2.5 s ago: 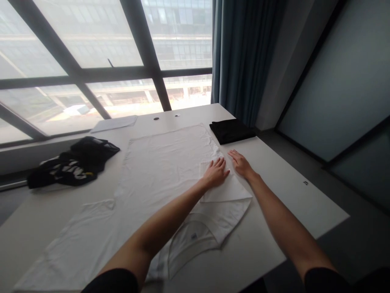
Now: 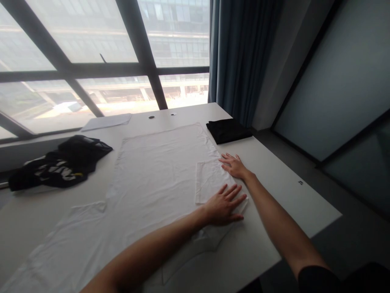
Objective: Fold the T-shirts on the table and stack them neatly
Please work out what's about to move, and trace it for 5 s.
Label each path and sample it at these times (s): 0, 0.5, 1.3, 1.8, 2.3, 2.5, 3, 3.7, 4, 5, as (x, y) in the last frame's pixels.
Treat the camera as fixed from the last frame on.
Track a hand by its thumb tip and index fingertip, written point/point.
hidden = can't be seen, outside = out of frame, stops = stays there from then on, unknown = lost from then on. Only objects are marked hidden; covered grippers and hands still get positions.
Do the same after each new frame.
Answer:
left hand: (244, 220)/(248, 197) (244, 222)/(252, 198) (244, 223)/(251, 199) (244, 222)/(250, 199) (244, 222)/(250, 199) (244, 222)/(250, 199) (244, 225)/(252, 203) (244, 228)/(253, 208) (245, 227)/(253, 208) (216, 179)/(212, 166)
right hand: (222, 165)/(218, 160) (228, 154)/(222, 151) (234, 151)/(223, 155) (233, 152)/(225, 152) (238, 149)/(228, 149) (242, 147)/(232, 146) (235, 150)/(225, 151) (241, 148)/(232, 146) (235, 149)/(225, 151) (241, 147)/(228, 146)

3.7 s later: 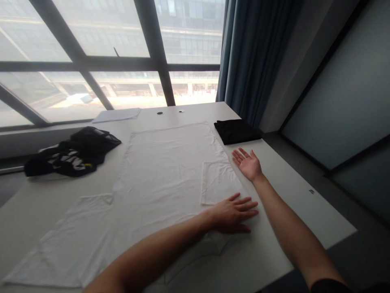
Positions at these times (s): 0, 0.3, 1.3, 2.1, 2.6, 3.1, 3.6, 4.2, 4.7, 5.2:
left hand: (251, 234)/(260, 214) (251, 233)/(260, 214) (222, 181)/(218, 167) (253, 226)/(256, 202) unknown
right hand: (249, 150)/(240, 147) (243, 151)/(232, 152) (250, 149)/(237, 147) (250, 149)/(237, 147) (247, 150)/(234, 150) (240, 153)/(228, 157) (244, 150)/(235, 149) (247, 150)/(240, 148) (232, 156)/(224, 155) (229, 156)/(221, 157)

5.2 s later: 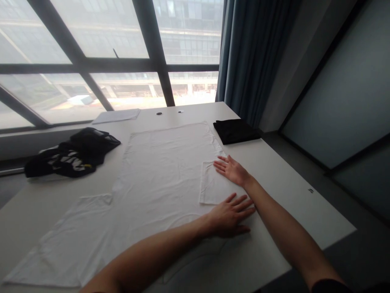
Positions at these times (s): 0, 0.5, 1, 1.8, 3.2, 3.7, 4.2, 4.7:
left hand: (251, 233)/(257, 210) (251, 233)/(257, 211) (221, 177)/(221, 165) (217, 177)/(214, 165) (215, 177)/(213, 165) unknown
right hand: (228, 156)/(220, 157) (233, 155)/(224, 157) (241, 150)/(231, 151) (249, 149)/(239, 147) (251, 150)/(241, 147) (248, 149)/(237, 148) stops

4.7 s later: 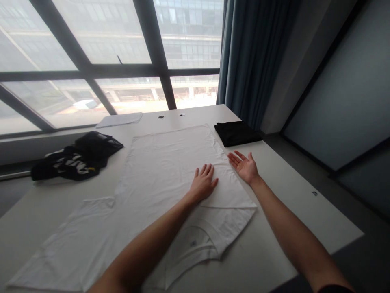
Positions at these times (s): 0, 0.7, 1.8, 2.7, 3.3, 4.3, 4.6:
right hand: (250, 152)/(236, 150) (249, 152)/(236, 150) (248, 151)/(238, 151) (247, 151)/(234, 151) (250, 151)/(239, 150) (204, 192)/(206, 177) (206, 192)/(207, 179)

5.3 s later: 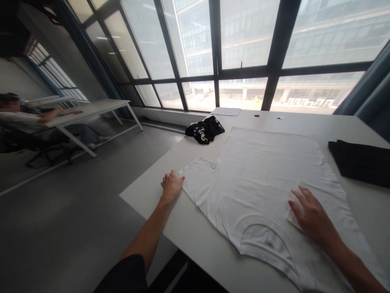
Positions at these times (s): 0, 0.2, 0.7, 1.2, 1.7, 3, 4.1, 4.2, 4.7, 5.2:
left hand: (182, 176)/(177, 173) (183, 174)/(182, 174) (232, 172)/(231, 168) (211, 163)/(215, 162) (220, 161)/(224, 159) (209, 163)/(212, 158) (221, 177)/(224, 167) (221, 176)/(224, 166) (226, 175)/(228, 166) (226, 175)/(226, 165)
right hand: (291, 202)/(291, 192) (288, 201)/(286, 191) (245, 177)/(239, 179) (241, 188)/(240, 176) (238, 196)/(234, 183) (234, 172)/(234, 172) (228, 186)/(226, 174) (229, 186)/(228, 175) (257, 192)/(254, 181) (307, 193)/(308, 184)

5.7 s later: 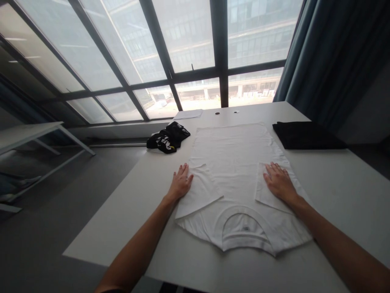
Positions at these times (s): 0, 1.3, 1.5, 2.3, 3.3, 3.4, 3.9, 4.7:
left hand: (191, 174)/(189, 165) (204, 182)/(203, 170) (208, 186)/(209, 173) (208, 194)/(211, 180) (195, 200)/(200, 188) (195, 198)/(200, 185) (210, 178)/(209, 167) (206, 176)/(202, 167)
right hand: (266, 173)/(266, 166) (266, 173)/(266, 165) (265, 173)/(265, 164) (259, 178)/(258, 169) (259, 178)/(258, 169) (259, 178)/(258, 169) (259, 178)/(258, 168) (264, 174)/(265, 166)

